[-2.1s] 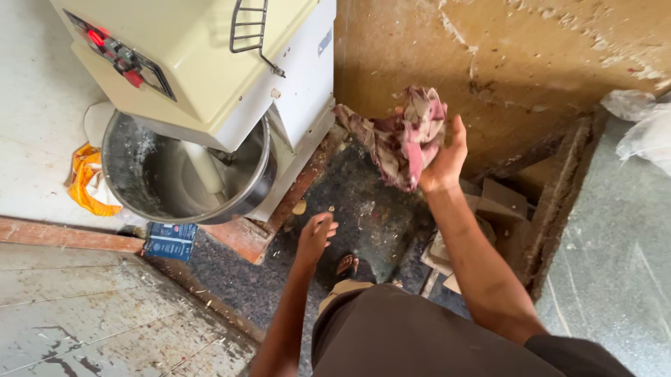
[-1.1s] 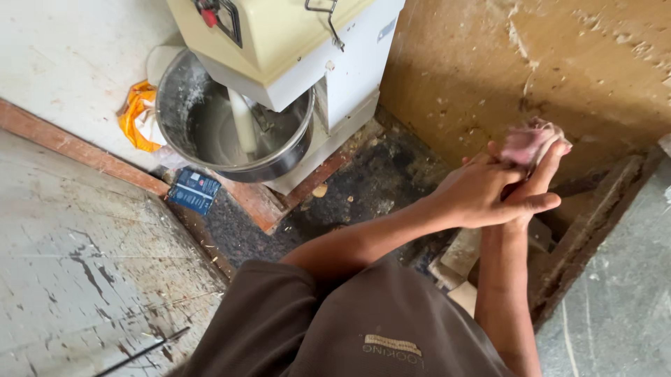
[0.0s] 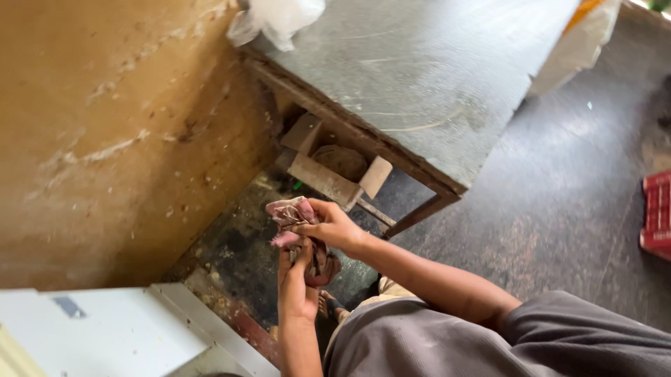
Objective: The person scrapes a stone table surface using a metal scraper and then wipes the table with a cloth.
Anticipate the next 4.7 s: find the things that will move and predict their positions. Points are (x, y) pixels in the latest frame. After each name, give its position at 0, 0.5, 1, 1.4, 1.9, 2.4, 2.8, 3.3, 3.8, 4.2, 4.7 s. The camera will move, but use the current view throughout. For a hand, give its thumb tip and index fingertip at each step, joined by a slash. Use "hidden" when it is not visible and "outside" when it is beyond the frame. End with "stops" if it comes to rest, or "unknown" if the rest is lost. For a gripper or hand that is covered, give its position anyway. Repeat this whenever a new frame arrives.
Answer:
pink and beige striped cloth: (299, 232) (363, 192) (344, 179) (318, 191) (328, 194) (337, 215) (321, 206) (315, 213) (349, 200) (402, 178) (502, 97)
left hand: (301, 243)/(295, 228) (352, 217)/(336, 201) (309, 194)/(298, 188) (277, 183)/(295, 159) (258, 184)/(259, 167) (296, 207)/(301, 191) (290, 214)/(291, 196) (272, 206)/(283, 194) (294, 213)/(283, 210) (373, 172)/(396, 167) (407, 174)/(394, 173)
right hand: (296, 229)/(286, 214) (378, 178)/(378, 157) (388, 161)/(394, 156) (391, 186)/(378, 191) (361, 178)/(360, 178) (348, 184)/(343, 166) (342, 189)/(343, 181) (365, 185)/(351, 168) (359, 203)/(350, 189) (397, 220)/(394, 170) (475, 110)/(476, 88)

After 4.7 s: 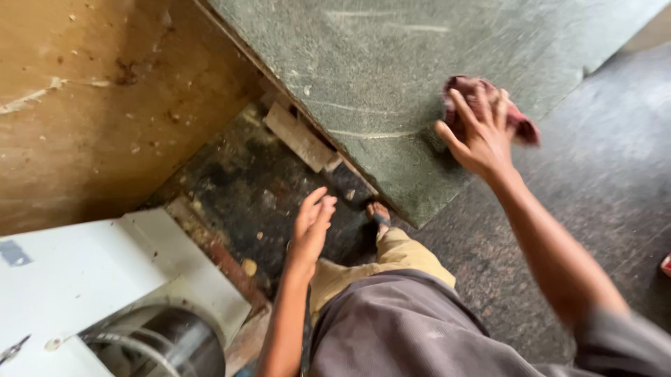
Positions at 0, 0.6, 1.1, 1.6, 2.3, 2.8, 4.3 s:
pink and beige striped cloth: (482, 107) (417, 175) (285, 40) outside (420, 121) outside outside
left hand: (325, 200)/(322, 187) (290, 223)/(275, 217) (313, 188)/(295, 187) (397, 68)/(373, 65) (417, 95)/(398, 92) (493, 38)/(471, 40) outside
right hand: (438, 121)/(453, 83) (388, 206)/(372, 186) (266, 71)/(246, 49) outside (431, 159)/(412, 149) outside outside

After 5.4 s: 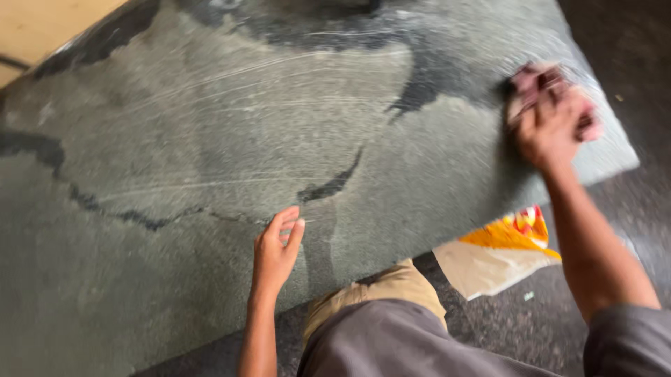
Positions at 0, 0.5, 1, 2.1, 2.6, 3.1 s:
pink and beige striped cloth: (547, 96) (263, 251) hidden (95, 318) (203, 265) (245, 177)
left hand: (300, 222)/(294, 208) (210, 262)/(204, 248) (201, 284)/(195, 275) (42, 330)/(24, 331) (52, 320)/(39, 318) (36, 327)/(21, 323)
right hand: (527, 103)/(525, 89) (260, 275)/(239, 261) unknown

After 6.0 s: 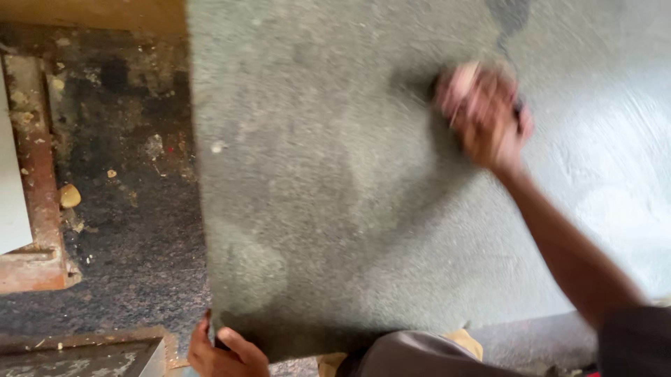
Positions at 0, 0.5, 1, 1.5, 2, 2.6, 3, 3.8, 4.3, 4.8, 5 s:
pink and beige striped cloth: (480, 96) (383, 107) (670, 209) (531, 239) (531, 281) outside outside outside outside (543, 44) (408, 27)
left hand: (227, 328)/(207, 322) (226, 276)/(205, 276) (289, 246)/(263, 240) (354, 272)/(333, 263) (479, 298)/(466, 285) (609, 247)/(594, 235) (648, 246)/(638, 231) (591, 260)/(575, 244) (467, 282)/(446, 267) (347, 297)/(334, 286) (271, 323)/(262, 312)
right hand: (469, 113)/(475, 87) (381, 137)/(371, 112) (663, 183)/(670, 189) (520, 248)/(523, 235) (518, 307)/(518, 294) outside outside outside (651, 150)/(664, 133) (501, 44)/(517, 5) (369, 59)/(374, 11)

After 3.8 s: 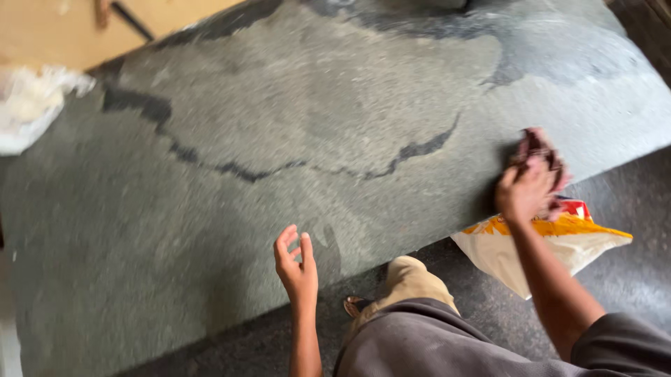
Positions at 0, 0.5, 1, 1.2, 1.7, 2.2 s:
pink and beige striped cloth: (538, 168) (404, 117) (214, 92) (103, 123) (12, 245) outside
left hand: (305, 236)/(294, 226) (176, 287)/(169, 280) (93, 328)/(91, 322) (27, 362)/(24, 355) outside outside
right hand: (512, 167)/(539, 152) (381, 122)/(383, 105) (188, 104)/(189, 78) (97, 149)/(88, 122) (11, 270)/(2, 251) outside

